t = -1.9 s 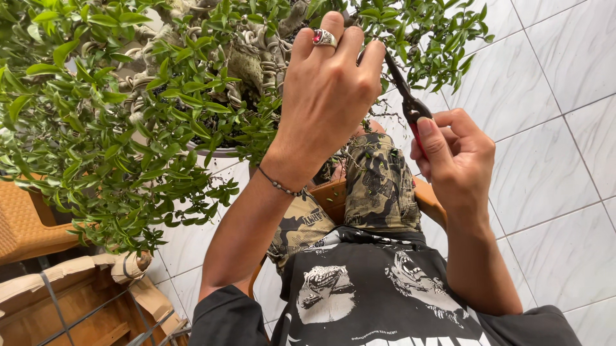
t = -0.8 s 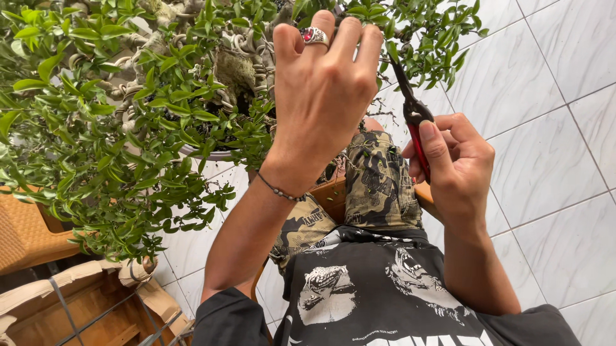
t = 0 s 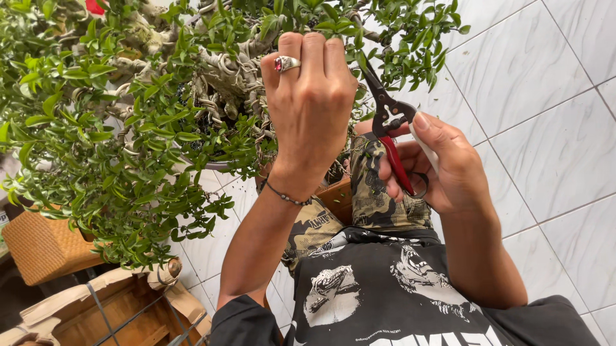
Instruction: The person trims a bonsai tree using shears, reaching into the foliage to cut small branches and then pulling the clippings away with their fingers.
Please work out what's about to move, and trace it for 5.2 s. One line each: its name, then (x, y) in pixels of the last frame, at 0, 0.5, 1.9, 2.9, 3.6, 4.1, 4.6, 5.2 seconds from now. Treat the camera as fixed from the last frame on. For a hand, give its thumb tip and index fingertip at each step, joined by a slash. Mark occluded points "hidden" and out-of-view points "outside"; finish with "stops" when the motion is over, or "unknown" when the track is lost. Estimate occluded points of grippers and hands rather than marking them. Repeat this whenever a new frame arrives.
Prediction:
red and white handled pruning shears: (393, 117) (391, 115) (386, 116) (385, 115) (398, 110) (401, 108) (407, 107) (414, 103)
left hand: (320, 52)/(329, 57) (363, 114)/(359, 73) (357, 115)/(360, 83) (351, 109)/(359, 81) (356, 103)/(373, 71) (355, 102)/(372, 71) (356, 102)/(372, 67) (354, 100)/(376, 68)
right hand: (417, 117)/(395, 139) (414, 114)/(397, 135) (406, 125)/(396, 146) (394, 128)/(398, 145) (402, 126)/(402, 124) (405, 123)/(408, 119) (407, 118)/(411, 108) (412, 117)/(422, 105)

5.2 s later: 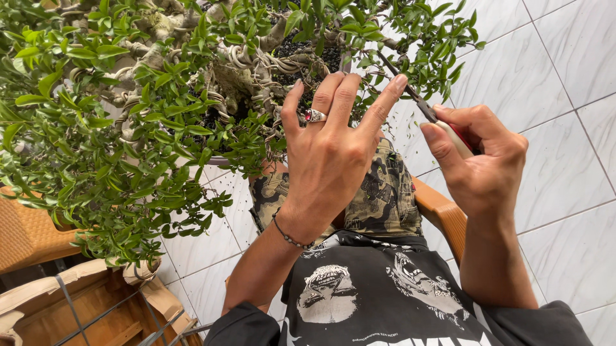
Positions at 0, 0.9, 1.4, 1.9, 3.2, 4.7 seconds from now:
red and white handled pruning shears: (429, 113) (429, 102) (421, 88) (422, 89) (419, 83) (430, 86)
left hand: (373, 106)/(402, 75) (369, 105)/(398, 72) (374, 111)/(395, 69) (371, 108)/(394, 71) (372, 110)/(393, 68) (356, 31)/(349, 27)
right hand: (427, 127)/(437, 115) (417, 125)/(451, 101) (407, 110)/(441, 82) (412, 111)/(444, 85) (406, 107)/(441, 74) (431, 99)/(431, 85)

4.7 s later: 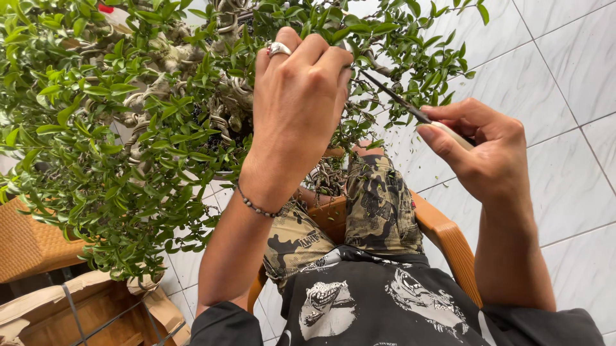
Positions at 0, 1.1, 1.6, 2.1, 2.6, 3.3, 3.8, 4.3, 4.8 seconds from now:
red and white handled pruning shears: (422, 116) (414, 117) (413, 120) (410, 119) (403, 120) (411, 115) (411, 112) (481, 182) (428, 216)
left hand: (350, 68)/(344, 64) (339, 67)/(338, 72) (332, 67)/(337, 72) (357, 63)/(350, 59) (348, 58)/(350, 57) (352, 54)/(352, 57) (356, 51)/(352, 54) (283, 218)/(284, 218) (299, 242)/(304, 233)
right hand: (422, 129)/(424, 116) (414, 129)/(416, 117) (414, 132)/(415, 119) (411, 131)/(411, 121) (409, 132)/(412, 137) (404, 136)/(429, 113) (404, 130)/(428, 108) (474, 186)/(489, 177) (419, 224)/(438, 210)

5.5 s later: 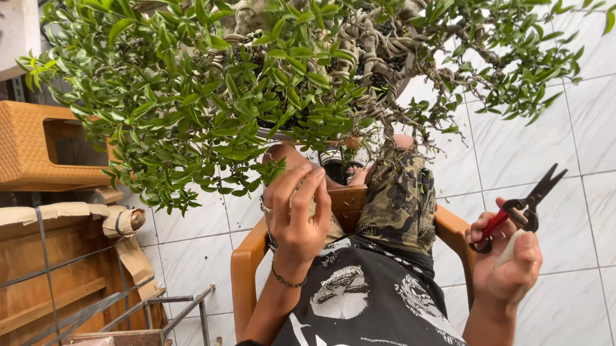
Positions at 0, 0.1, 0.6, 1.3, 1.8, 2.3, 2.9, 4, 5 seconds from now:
red and white handled pruning shears: (521, 213) (524, 212) (530, 200) (523, 200) (478, 190) (480, 187) (476, 202) (471, 197) (446, 200)
left hand: (321, 176)/(320, 173) (331, 155)/(324, 144) (319, 125)/(327, 123) (425, 212)/(414, 217) (409, 142)/(412, 129) (407, 142)/(410, 140) (436, 166)/(431, 155) (432, 162)/(427, 156) (410, 199)/(423, 177)
right hand: (523, 235)/(499, 205) (528, 231)/(503, 203) (536, 218)/(511, 193) (537, 215)/(508, 216) (475, 202)/(478, 180) (476, 198)/(482, 178) (473, 209)/(466, 194) (473, 203)/(462, 194) (439, 212)/(463, 196)

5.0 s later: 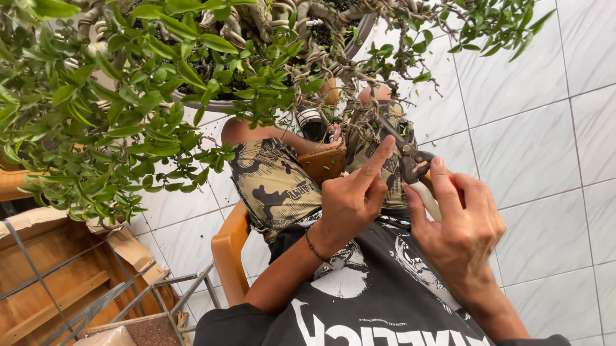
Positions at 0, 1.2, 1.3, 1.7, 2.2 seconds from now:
red and white handled pruning shears: (418, 166) (423, 155) (423, 155) (457, 165) (462, 119)
left hand: (378, 170)/(389, 144) (380, 168)/(390, 139) (378, 167)/(390, 139) (385, 167)/(400, 142) (428, 128)/(433, 87)
right hand: (412, 180)/(437, 160) (421, 170)/(443, 150) (421, 170)/(443, 150) (452, 179)/(463, 158) (461, 140)/(478, 115)

